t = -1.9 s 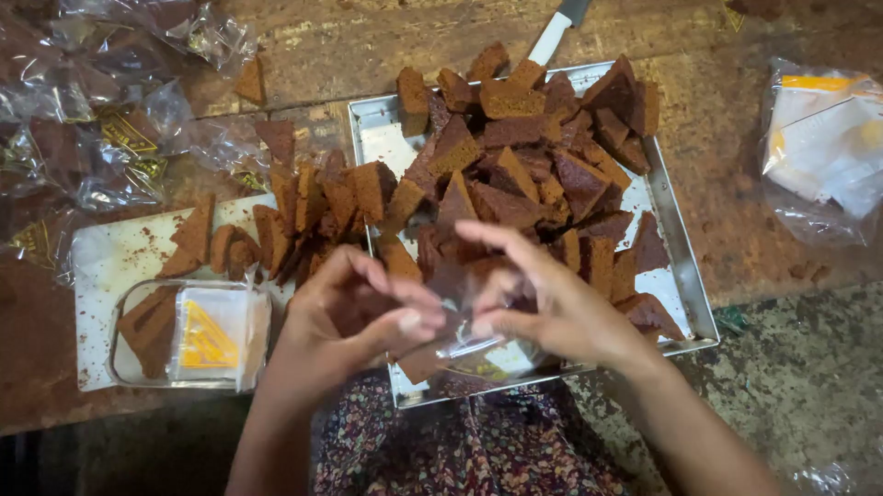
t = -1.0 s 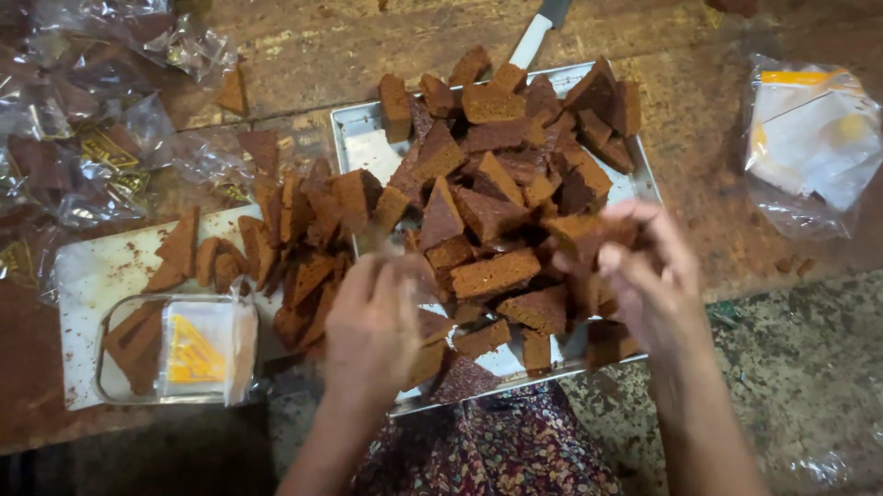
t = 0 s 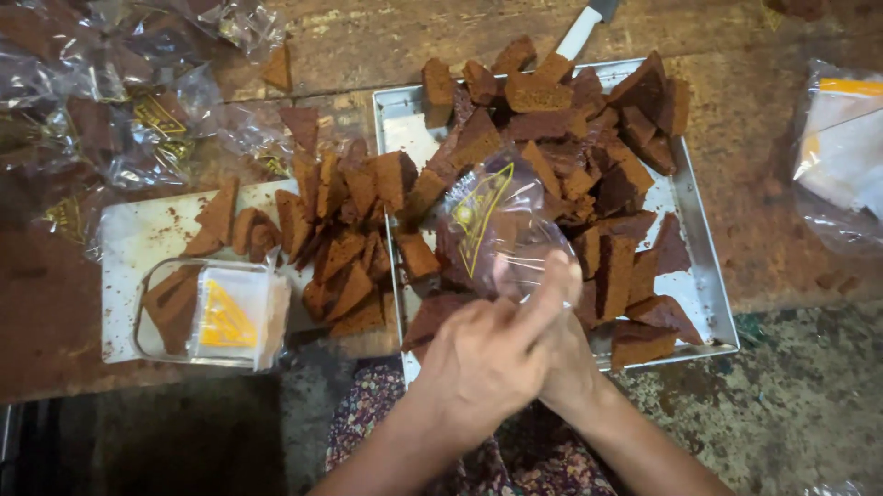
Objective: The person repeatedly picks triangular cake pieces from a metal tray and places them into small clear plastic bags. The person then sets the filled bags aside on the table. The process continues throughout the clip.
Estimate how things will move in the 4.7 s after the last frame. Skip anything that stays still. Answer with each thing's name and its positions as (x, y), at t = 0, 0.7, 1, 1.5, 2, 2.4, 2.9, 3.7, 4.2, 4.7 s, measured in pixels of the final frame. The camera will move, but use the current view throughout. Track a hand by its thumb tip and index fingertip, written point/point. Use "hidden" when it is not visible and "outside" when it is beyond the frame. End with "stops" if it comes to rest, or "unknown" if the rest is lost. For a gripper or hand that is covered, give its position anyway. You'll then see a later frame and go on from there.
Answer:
clear plastic bag with gold logo: hidden hidden hidden hidden (171, 246) (255, 222) (270, 232) (291, 220) (286, 226) (282, 231)
triangular cake piece: (671, 247) (671, 247) (671, 238) (659, 212) (673, 206) (663, 211) stops
triangular cake piece: (629, 227) (629, 227) (629, 227) (626, 226) (623, 226) (621, 225) (720, 260) (817, 218) (747, 237) (789, 228)
left hand: (546, 321)/(562, 271) (249, 334)/(245, 291) (262, 315)/(239, 312) (219, 349)/(221, 304) (211, 279)/(206, 254) (281, 248)/(279, 233) (285, 247)/(295, 234) (297, 246)/(307, 230) (310, 246)/(318, 231) (304, 247)/(315, 232)
right hand: (510, 321)/(515, 271) (664, 189)/(672, 201) (640, 225)/(650, 233) (674, 225)/(691, 188) (598, 269)/(639, 233) (637, 234)/(597, 229) (723, 250)/(716, 248) (800, 235)/(823, 218) (747, 261)/(740, 208) (806, 228)/(817, 218)

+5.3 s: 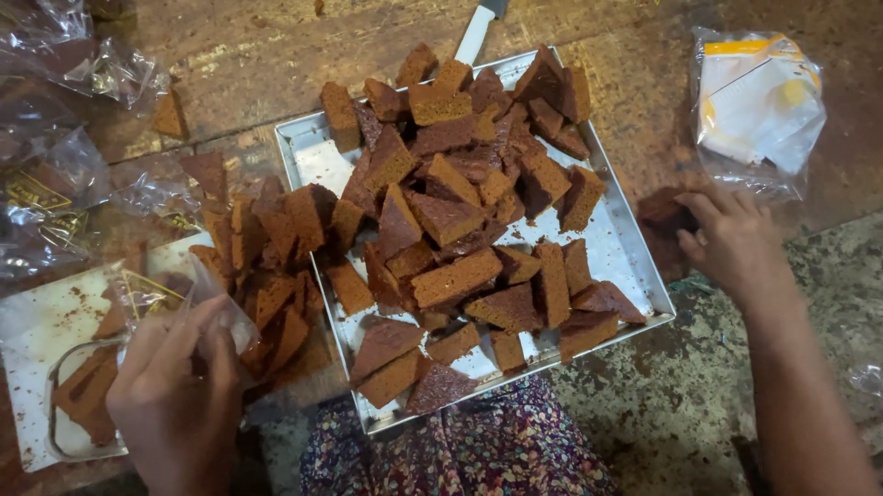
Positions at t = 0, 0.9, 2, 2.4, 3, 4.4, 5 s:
clear plastic bag with gold logo: (177, 296) (359, 244) (366, 242) (390, 278) hidden hidden hidden
clear plastic bag with gold logo: hidden hidden hidden hidden hidden (119, 326) (113, 307)
triangular cake piece: (665, 214) (519, 310) (450, 282) (418, 302) hidden hidden hidden
triangular cake piece: (539, 76) (539, 76) (539, 76) (539, 76) (536, 73) (574, 61) (355, 200)
left hand: (210, 315)/(219, 295) (391, 310)/(396, 262) (416, 317)/(425, 258) (417, 374)/(458, 349) (180, 392)/(158, 400) (154, 361)/(159, 319) (166, 332)/(143, 291)
right hand: (683, 237)/(684, 195) (561, 324)/(546, 290) (424, 339)/(426, 306) (419, 356)/(395, 317) (537, 94)/outside (571, 82)/(565, 70) (351, 217)/(340, 202)

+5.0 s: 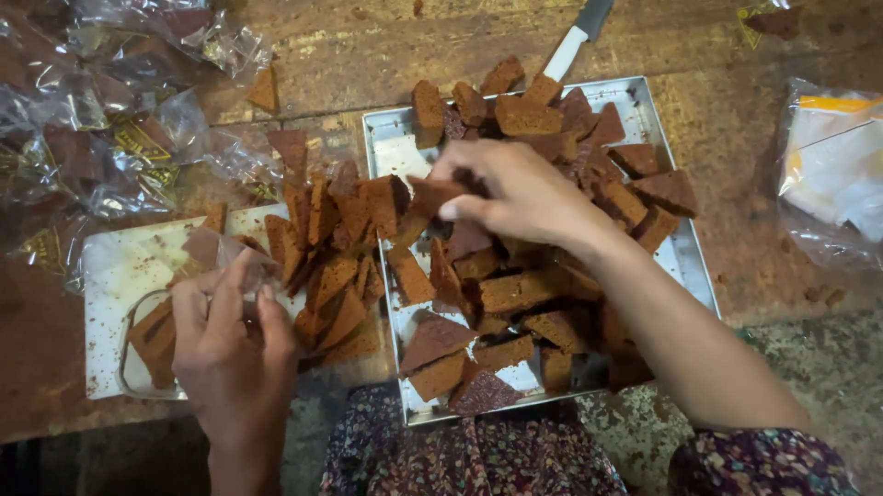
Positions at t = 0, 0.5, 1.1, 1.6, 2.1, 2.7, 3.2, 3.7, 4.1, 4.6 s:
clear plastic bag with gold logo: (218, 262) (214, 267) (215, 267) (229, 261) (252, 258) (235, 261) (373, 258) (451, 258) (476, 255) hidden
triangular cake piece: (435, 197) (316, 323) (314, 309) (316, 314) (334, 310) (360, 304) (477, 294) (485, 292) (482, 270) hidden
left hand: (257, 294)/(246, 252) (248, 292)/(243, 256) (246, 301)/(247, 258) (263, 294)/(269, 255) (277, 300)/(280, 257) (270, 304)/(266, 261) (425, 313)/(433, 252) (473, 326)/(481, 254) (509, 351)/(525, 321) (255, 351)/(218, 308)
right hand: (444, 214)/(434, 197) (347, 320)/(335, 335) (362, 346)/(328, 325) (357, 357)/(313, 312) (338, 352)/(300, 312) (378, 325)/(371, 305) (486, 274)/(481, 270) (485, 297)/(491, 278) (471, 333)/(466, 301) (804, 20)/outside

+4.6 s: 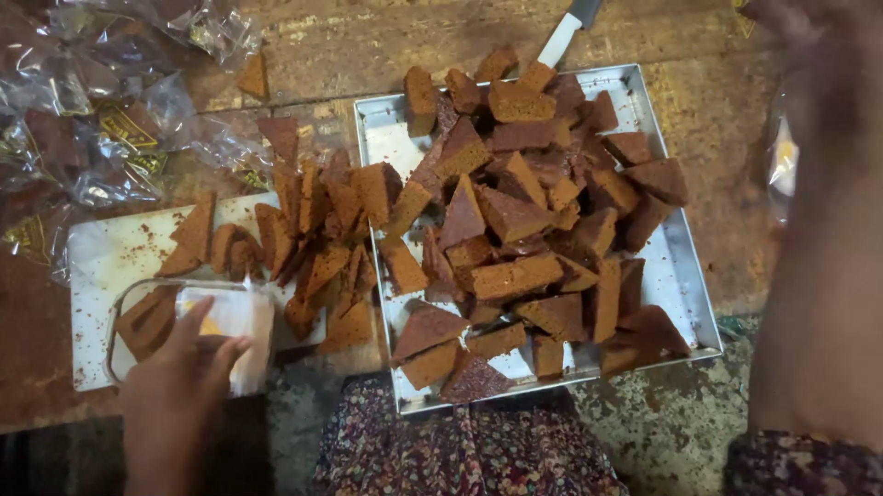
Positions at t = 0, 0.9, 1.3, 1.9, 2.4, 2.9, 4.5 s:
clear plastic bag with gold logo: hidden hidden (245, 239) (221, 240) (219, 238) (245, 230) (419, 230)
triangular cake piece: (660, 179) (643, 132) (666, 177) stops
triangular cake piece: hidden hidden (576, 243) (404, 229) (353, 290) (318, 333) (469, 263)
left hand: (247, 342)/(209, 299) (218, 346)/(228, 309) (289, 304)/(290, 274) (245, 272)/(250, 240) (238, 278)/(255, 240) (270, 275)/(286, 236) (451, 302)/(459, 240)
right hand: (798, 3)/outside (646, 151)/(630, 124) (569, 265)/(569, 228) (414, 240)/(398, 216) (353, 358)/(351, 349) (356, 364)/(319, 342) (468, 289)/(481, 259)

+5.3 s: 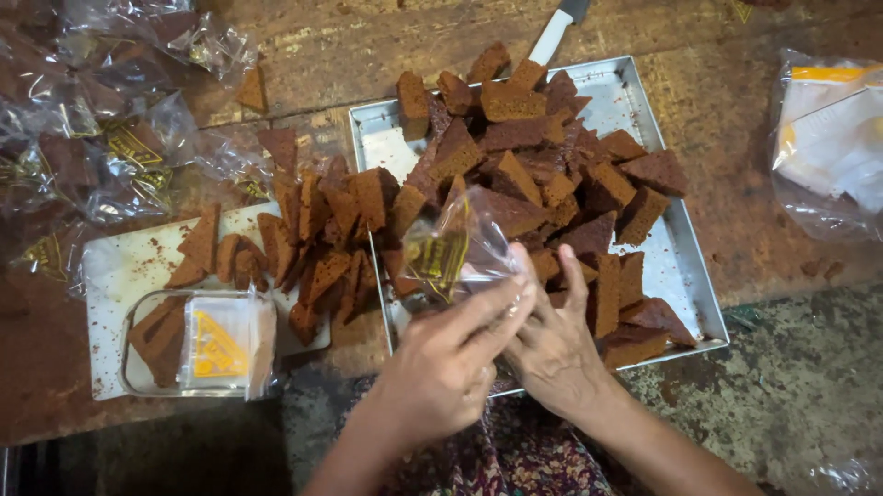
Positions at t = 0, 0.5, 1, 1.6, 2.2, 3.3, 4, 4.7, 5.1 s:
clear plastic bag with gold logo: (458, 251) (491, 270) (480, 307) hidden hidden hidden hidden hidden hidden
clear plastic bag with gold logo: hidden hidden hidden hidden (226, 336) (495, 316) hidden hidden hidden
clear plastic bag with gold logo: hidden hidden hidden hidden hidden hidden (220, 339) (396, 257) (523, 297)
triangular cake piece: (490, 269) (514, 274) (501, 302) hidden hidden hidden hidden hidden hidden
triangular cake piece: (513, 102) (513, 102) (513, 102) (501, 99) (587, 207) (516, 313) hidden hidden hidden
triangular cake piece: hidden hidden hidden hidden hidden hidden (627, 144) (488, 334) (520, 287)
right hand: (507, 309)/(478, 297) (492, 308)/(485, 297) (517, 339)/(496, 335) (477, 124)/(522, 108) (613, 223)/(599, 163) (556, 346)/(501, 339) (622, 159)/(621, 148) (497, 358)/(499, 312) (561, 262)/(555, 220)

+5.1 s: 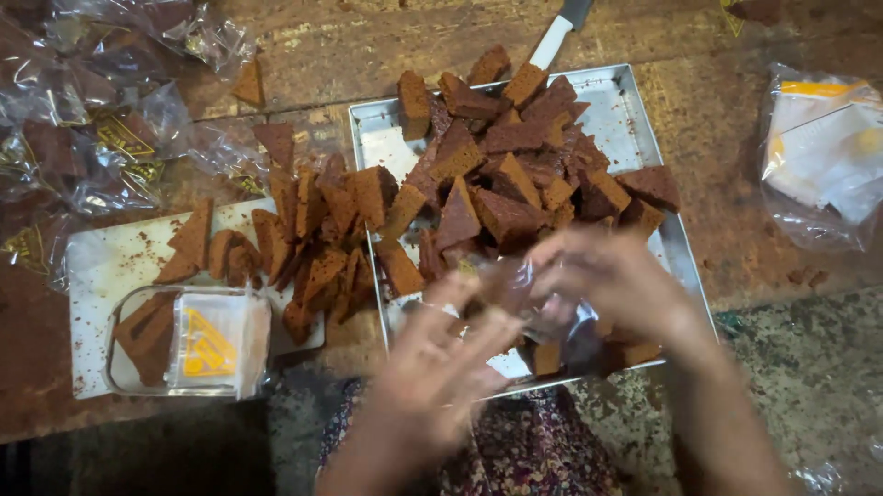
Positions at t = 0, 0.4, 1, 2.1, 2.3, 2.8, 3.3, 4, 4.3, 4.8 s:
triangular cake piece: hidden (560, 129) (614, 227) (589, 225) stops
triangular cake piece: hidden hidden hidden (581, 133) (539, 193) (534, 238) stops
metal tray of cake pieces: (528, 233) (528, 233) (528, 233) (528, 233) (528, 233) (528, 233) (527, 227) (507, 229) stops
left hand: (477, 326)/(511, 262) (242, 355)/(217, 304) (207, 337)/(186, 337) (218, 330)/(221, 302) (220, 335)/(231, 285) (365, 424)/(359, 426) (392, 424)/(391, 428) (363, 424)/(356, 433) (360, 423)/(356, 425) (349, 423)/(358, 412)
right hand: (561, 263)/(557, 220) (537, 147)/(530, 111) (626, 241)/(635, 195) (602, 143)/(588, 131) (572, 195)/(552, 189) (704, 240)/(702, 229) (677, 231)/(670, 220) (468, 161)/(472, 151) (315, 226)/(257, 205) (306, 199)/(253, 182)

